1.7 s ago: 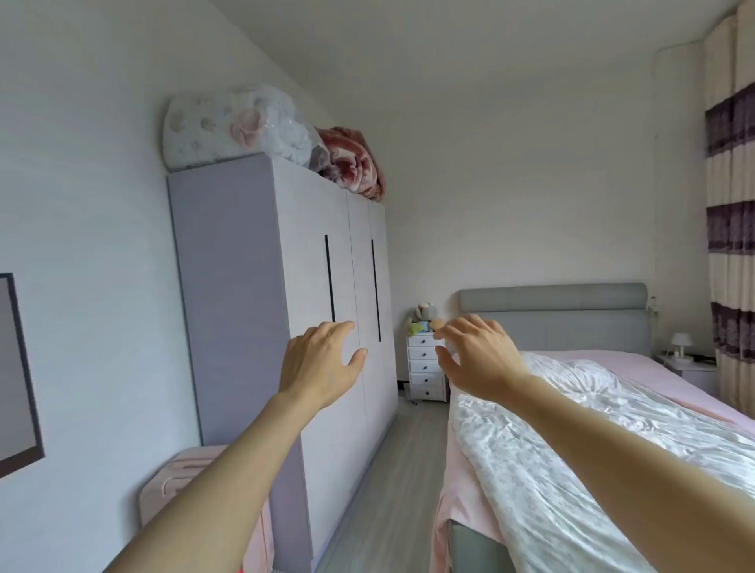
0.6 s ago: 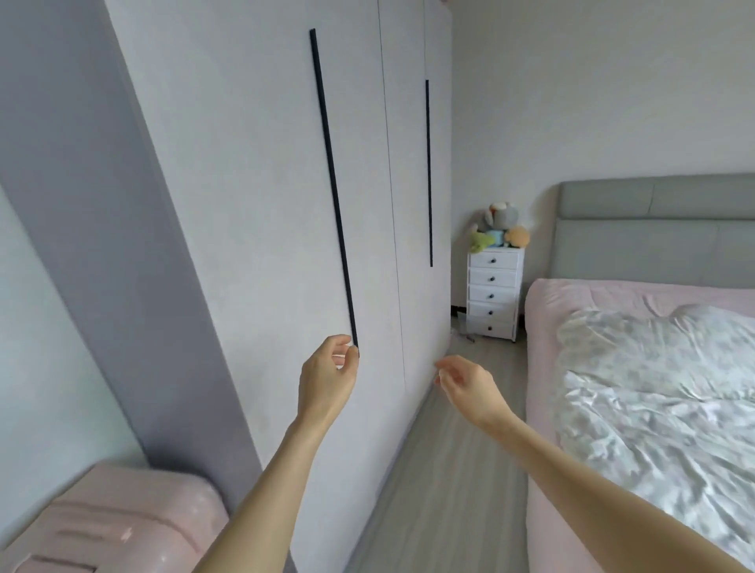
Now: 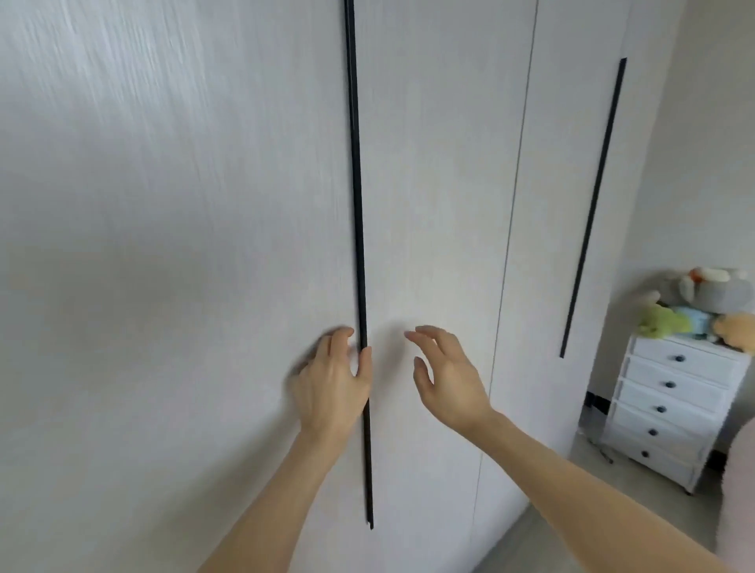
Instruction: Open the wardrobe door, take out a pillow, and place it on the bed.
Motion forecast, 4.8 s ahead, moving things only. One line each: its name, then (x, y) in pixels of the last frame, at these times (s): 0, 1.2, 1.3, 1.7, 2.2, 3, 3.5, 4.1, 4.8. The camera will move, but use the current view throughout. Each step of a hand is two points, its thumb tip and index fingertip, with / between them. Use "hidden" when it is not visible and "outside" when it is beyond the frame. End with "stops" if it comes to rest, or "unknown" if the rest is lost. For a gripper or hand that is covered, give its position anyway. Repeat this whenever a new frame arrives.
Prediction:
wardrobe door with long black handle: (177, 284) (351, 454) (371, 536) outside hidden (430, 347) stops
plain wardrobe door without handle: (436, 260) (436, 260) (436, 260) (436, 260) (436, 260) (436, 260) (459, 213) (624, 258) (662, 201)
left hand: (361, 347)/(349, 338) (458, 491)/(434, 506) outside unknown
right hand: (422, 355)/(408, 331) (464, 454)/(414, 417) (467, 532)/(416, 493) unknown

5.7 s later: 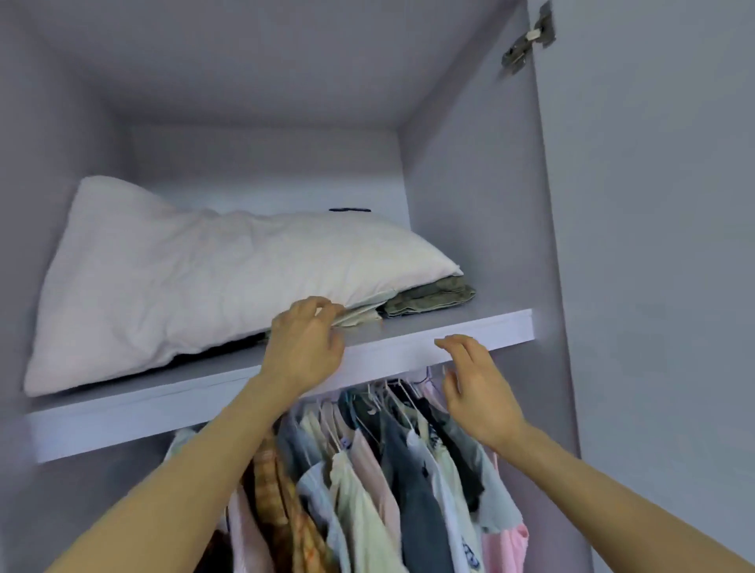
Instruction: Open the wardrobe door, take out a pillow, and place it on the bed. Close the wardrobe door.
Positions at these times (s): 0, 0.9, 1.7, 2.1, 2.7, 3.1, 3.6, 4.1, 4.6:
pale pink pillow with bow: (230, 278) (309, 243) (420, 109) (525, 24) hidden hidden hidden hidden hidden
left hand: (337, 329)/(340, 304) (254, 251)/(274, 220) outside outside unknown
right hand: (452, 368)/(439, 344) (361, 254)/(345, 215) (457, 122)/(463, 52) (463, 79)/outside unknown

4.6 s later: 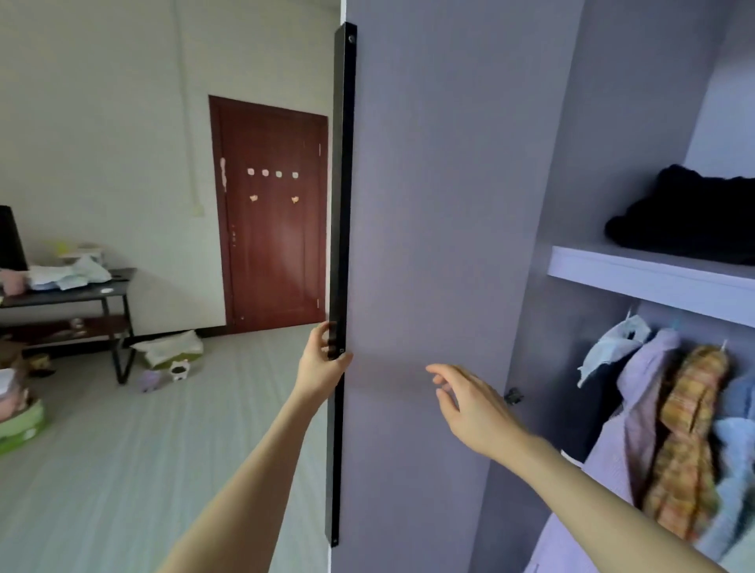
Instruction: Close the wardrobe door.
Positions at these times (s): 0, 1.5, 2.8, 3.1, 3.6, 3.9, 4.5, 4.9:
wardrobe door with long black handle: (431, 284) (650, 316) (636, 307) stops
left hand: (351, 353)/(337, 321) (746, 479)/outside outside outside outside outside (568, 503)/(559, 477) outside
right hand: (438, 383)/(425, 362) outside outside outside outside outside (610, 562)/(593, 537) outside

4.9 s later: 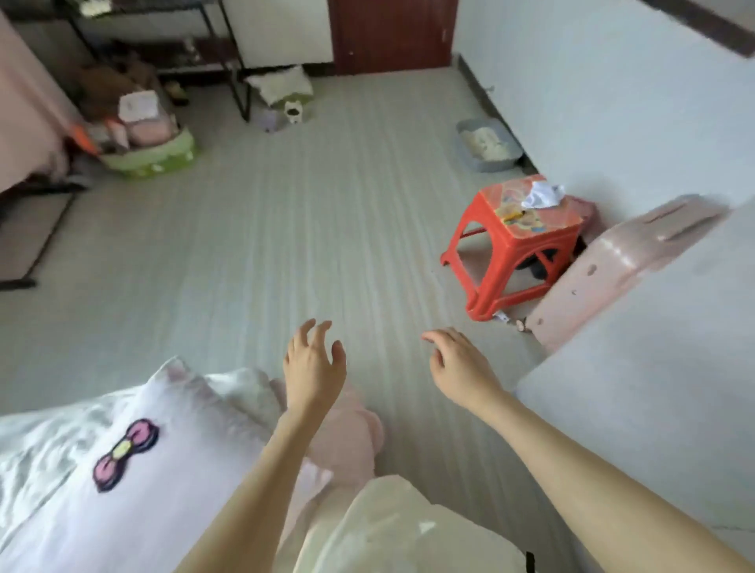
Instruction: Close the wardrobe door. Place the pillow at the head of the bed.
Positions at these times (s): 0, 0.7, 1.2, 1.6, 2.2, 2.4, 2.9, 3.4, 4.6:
pale pink pillow with bow: (153, 496) outside outside (22, 396) (206, 144) (184, 151) (16, 119) outside outside
left hand: (334, 343)/(326, 321) (14, 551)/outside outside outside (190, 155)/(197, 191) (182, 167)/(177, 194) (41, 161)/(30, 171) outside outside
right hand: (438, 350)/(426, 333) (59, 502)/(50, 471) (31, 515)/(70, 483) (50, 372)/(71, 375) (217, 169)/(219, 170) (200, 170)/(204, 173) (62, 146)/(62, 143) outside outside

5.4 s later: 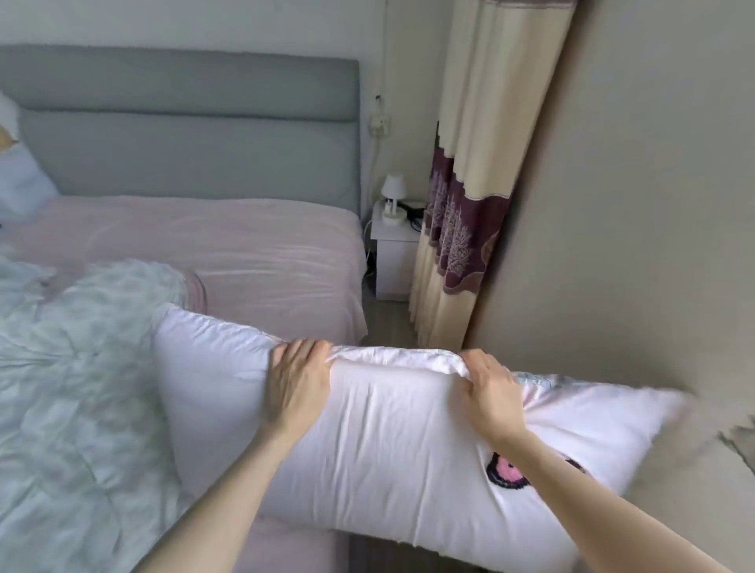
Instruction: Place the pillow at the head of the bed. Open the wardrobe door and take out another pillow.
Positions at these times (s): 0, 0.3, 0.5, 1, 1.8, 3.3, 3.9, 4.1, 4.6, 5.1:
pale pink pillow with bow: (389, 437) (358, 296) (341, 248) (290, 214) (266, 224) (272, 225) (265, 232) stops
left hand: (326, 359)/(325, 360) (304, 248)/(306, 249) (293, 205)/(290, 209) (249, 164)/(247, 169) (242, 185)/(226, 179) (250, 215)/(232, 234) (274, 228)/(255, 243) (282, 207)/(262, 207) (309, 209)/(293, 207) (262, 228)/(250, 235)
right hand: (475, 391)/(463, 373) (413, 264)/(403, 257) (384, 203)/(375, 204) (315, 167)/(309, 165) (270, 184)/(265, 180) (277, 188)/(278, 182) (308, 195)/(313, 196) (303, 186)/(299, 182) (320, 199)/(319, 194) (273, 212)/(269, 222)

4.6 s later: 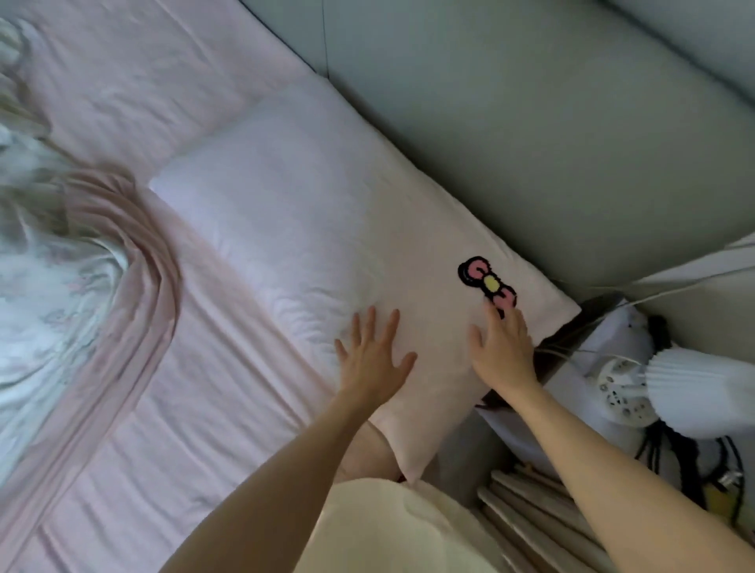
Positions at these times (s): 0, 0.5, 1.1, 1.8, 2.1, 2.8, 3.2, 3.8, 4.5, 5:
left hand: (415, 347)/(393, 304) outside unknown
right hand: (472, 325)/(487, 296) (174, 506)/(169, 497) unknown

